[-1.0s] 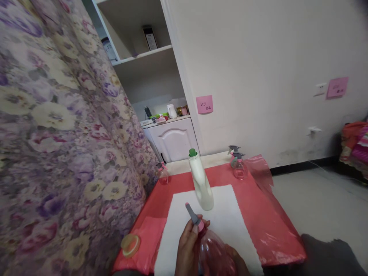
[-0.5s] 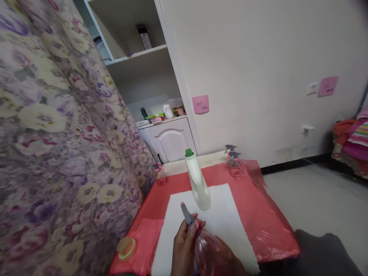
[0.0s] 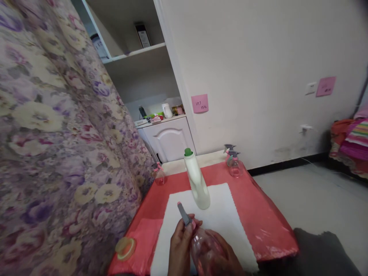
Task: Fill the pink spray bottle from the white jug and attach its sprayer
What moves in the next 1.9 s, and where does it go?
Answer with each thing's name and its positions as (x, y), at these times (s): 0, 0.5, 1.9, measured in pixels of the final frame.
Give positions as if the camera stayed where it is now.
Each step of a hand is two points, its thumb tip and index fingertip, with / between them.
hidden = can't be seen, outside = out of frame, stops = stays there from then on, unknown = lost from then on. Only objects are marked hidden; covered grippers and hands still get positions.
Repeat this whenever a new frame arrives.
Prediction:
right hand: (213, 258)/(205, 232) (204, 259)/(209, 230) (216, 246)/(204, 235)

